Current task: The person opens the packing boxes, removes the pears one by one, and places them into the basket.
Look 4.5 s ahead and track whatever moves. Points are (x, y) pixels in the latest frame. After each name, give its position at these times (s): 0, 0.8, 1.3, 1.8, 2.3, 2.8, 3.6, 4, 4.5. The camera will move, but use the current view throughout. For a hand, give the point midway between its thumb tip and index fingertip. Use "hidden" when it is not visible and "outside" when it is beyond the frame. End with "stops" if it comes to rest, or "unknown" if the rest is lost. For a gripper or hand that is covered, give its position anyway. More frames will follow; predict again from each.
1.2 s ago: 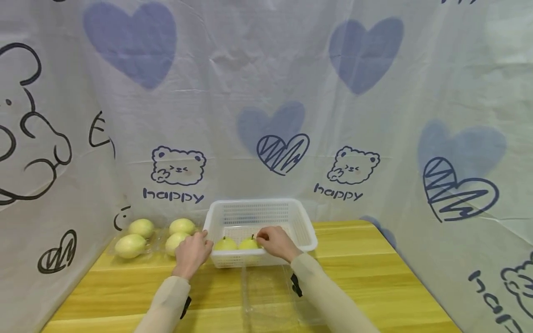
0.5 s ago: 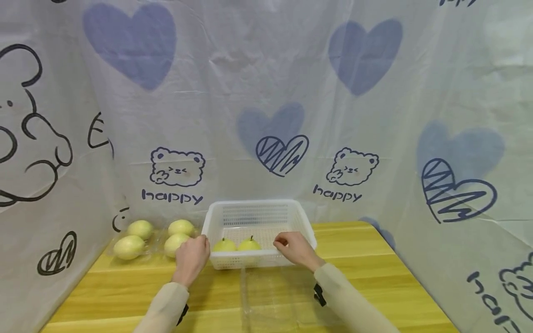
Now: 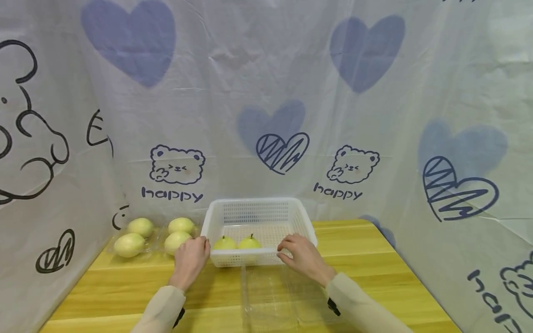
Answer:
empty clear plastic clamshell box: (287, 296) (286, 296) (291, 296) (305, 295) (322, 291) (345, 283) (354, 258) (353, 244) (355, 239)
right hand: (275, 249) (277, 278) (279, 275) (295, 278) (316, 279) (341, 274) (350, 249) (345, 239) (346, 239)

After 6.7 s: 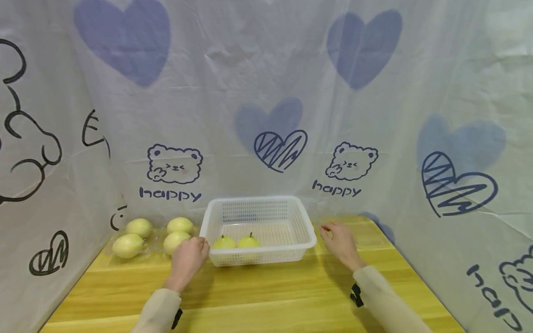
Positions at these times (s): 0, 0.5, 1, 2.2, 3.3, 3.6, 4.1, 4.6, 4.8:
clear plastic clamshell box of pears: (177, 238) (177, 238) (178, 238) (177, 248) (178, 254) (177, 262) (176, 278) (175, 287) (182, 290)
yellow pear: (176, 243) (176, 243) hidden hidden (179, 263) (176, 272) (173, 290) (170, 299) (176, 303)
left hand: (207, 241) (194, 236) (193, 238) (196, 254) (177, 238) (174, 244) (170, 262) (170, 270) (176, 272)
right hand: (315, 226) (292, 242) stops

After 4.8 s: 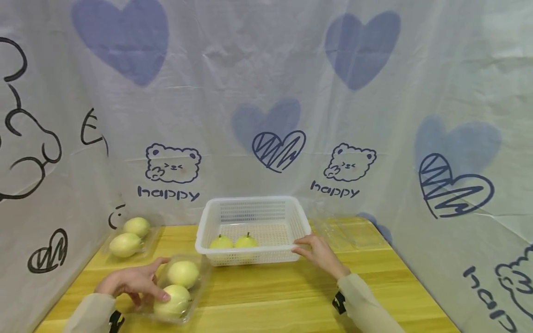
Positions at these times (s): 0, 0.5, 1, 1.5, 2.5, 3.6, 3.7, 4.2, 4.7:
clear plastic clamshell box of pears: (178, 290) (199, 292) (219, 292) (238, 292) (247, 292) stops
yellow pear: (172, 302) (196, 305) (218, 304) (238, 304) (242, 307) stops
left hand: (173, 271) (189, 274) (207, 274) (226, 274) (225, 288) (227, 304) (227, 305) (224, 306) (228, 300)
right hand: (289, 242) (289, 243) (288, 242) (277, 250) (228, 302) stops

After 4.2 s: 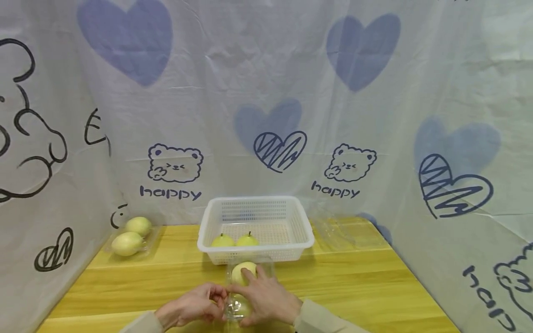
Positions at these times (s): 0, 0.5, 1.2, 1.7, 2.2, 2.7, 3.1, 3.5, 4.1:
left hand: (226, 304) (229, 298) (228, 265) (230, 261) stops

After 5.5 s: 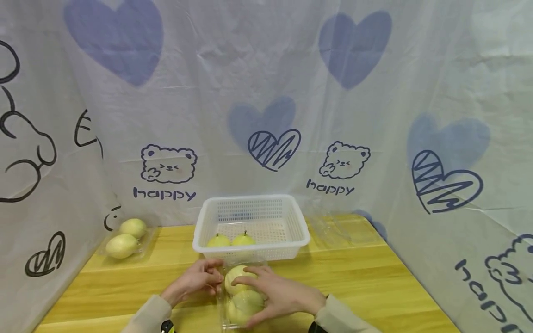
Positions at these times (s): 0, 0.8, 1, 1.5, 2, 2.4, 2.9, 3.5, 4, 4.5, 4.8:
clear plastic clamshell box of pears: (247, 292) (256, 291) (265, 291) (272, 292) stops
left hand: (224, 265) (226, 265) (227, 265) (227, 263) (226, 262) (226, 262) (227, 261) (234, 265) (250, 283) (256, 287) (258, 289)
right hand: (238, 296) (272, 256) (287, 252) (304, 271) (304, 271) (299, 260) (291, 241) stops

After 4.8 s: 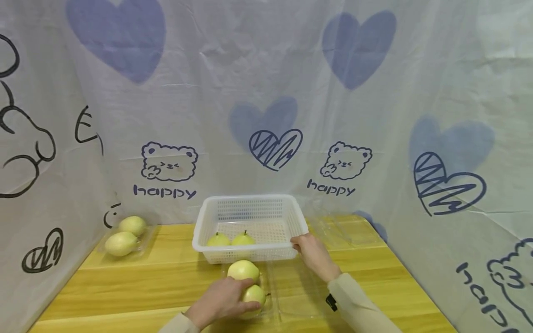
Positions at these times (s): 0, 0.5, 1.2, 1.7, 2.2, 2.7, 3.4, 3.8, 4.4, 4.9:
yellow pear: (249, 301) (249, 298) (248, 293) (246, 288) (232, 260) (218, 237) (207, 211) (216, 215) stops
left hand: (258, 289) (259, 290) (257, 284) (253, 282) (240, 251) (222, 216) (220, 205) (229, 213) (232, 212) (233, 217)

